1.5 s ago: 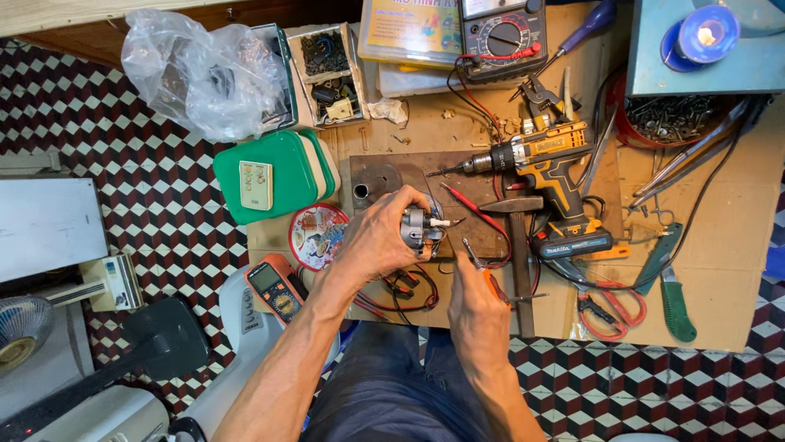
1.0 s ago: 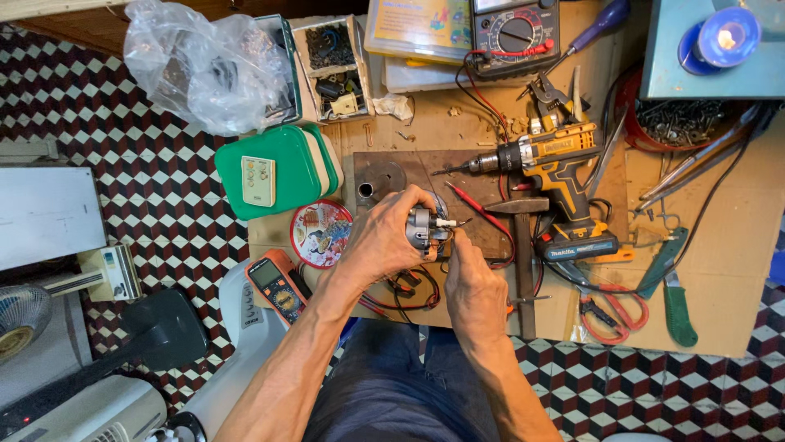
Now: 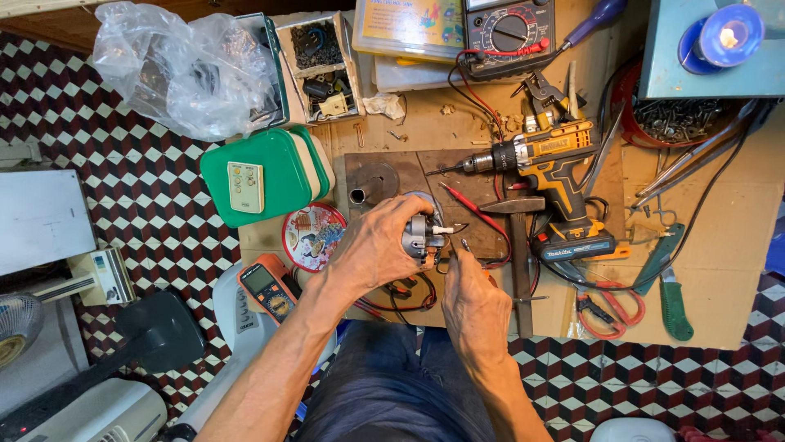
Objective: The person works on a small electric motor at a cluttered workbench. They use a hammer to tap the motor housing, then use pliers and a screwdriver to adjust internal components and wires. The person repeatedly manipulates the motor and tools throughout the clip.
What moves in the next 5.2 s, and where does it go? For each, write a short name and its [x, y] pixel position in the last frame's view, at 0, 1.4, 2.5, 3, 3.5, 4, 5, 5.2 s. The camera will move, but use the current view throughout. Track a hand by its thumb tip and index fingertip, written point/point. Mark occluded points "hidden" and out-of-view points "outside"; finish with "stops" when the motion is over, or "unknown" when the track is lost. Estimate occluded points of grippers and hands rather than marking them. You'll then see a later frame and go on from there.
thin dark hacksaw blade: [438, 211] [443, 220] [473, 231] [463, 231] [454, 228] [447, 213] stops
right hand: [452, 264]/[455, 262] [456, 261]/[461, 262] [490, 256]/[480, 241] [474, 267]/[473, 246] [463, 269]/[473, 246] [465, 268]/[466, 257] [468, 277]/[467, 264] [471, 283]/[469, 264]

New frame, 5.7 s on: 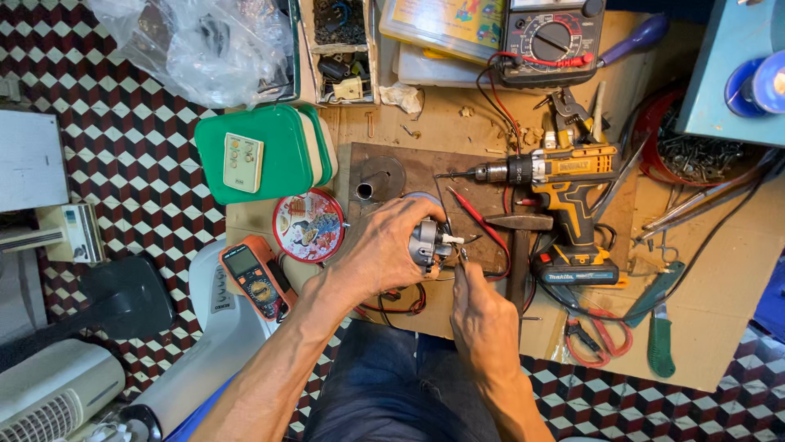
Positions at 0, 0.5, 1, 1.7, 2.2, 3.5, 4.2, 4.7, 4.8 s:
thin dark hacksaw blade: [449, 225] [448, 234] [452, 245] [454, 234] [453, 237] [452, 224] [455, 234] [459, 253] [457, 224]
right hand: [460, 287]/[460, 279] [467, 310]/[466, 288] [460, 296]/[461, 275] [458, 289]/[461, 284] [460, 286]/[464, 277] [458, 272]/[459, 266] [462, 298]/[462, 281] [463, 286]/[465, 270] [463, 276]/[468, 278]

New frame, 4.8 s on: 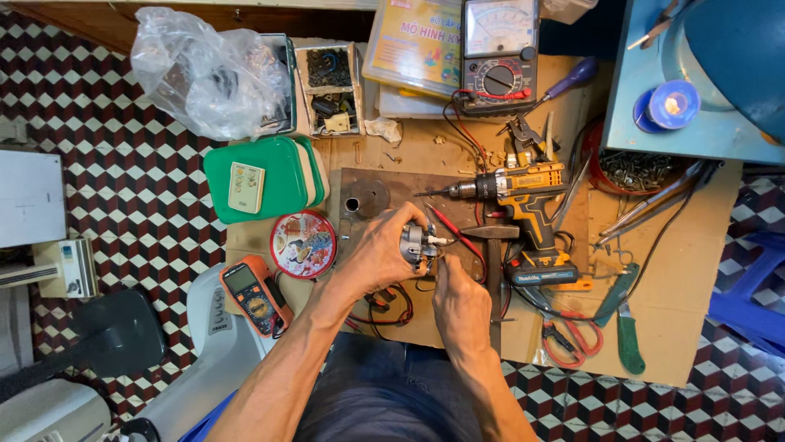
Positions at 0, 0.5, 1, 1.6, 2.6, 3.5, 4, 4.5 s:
thin dark hacksaw blade: [434, 233] [435, 248] [432, 239] [437, 259] [448, 235] [433, 231] [432, 231] [432, 225]
left hand: [422, 264]/[418, 226] [421, 263]/[418, 226] [418, 266]/[415, 229] [417, 261]/[415, 225] [411, 196]/[414, 204] [414, 208]/[417, 219] [411, 213]/[422, 224] [409, 213]/[422, 225]
right hand: [443, 278]/[447, 280] [445, 285]/[445, 274] [439, 279]/[441, 278] [440, 290]/[443, 287] [457, 289]/[458, 266] [446, 291]/[449, 258] stops

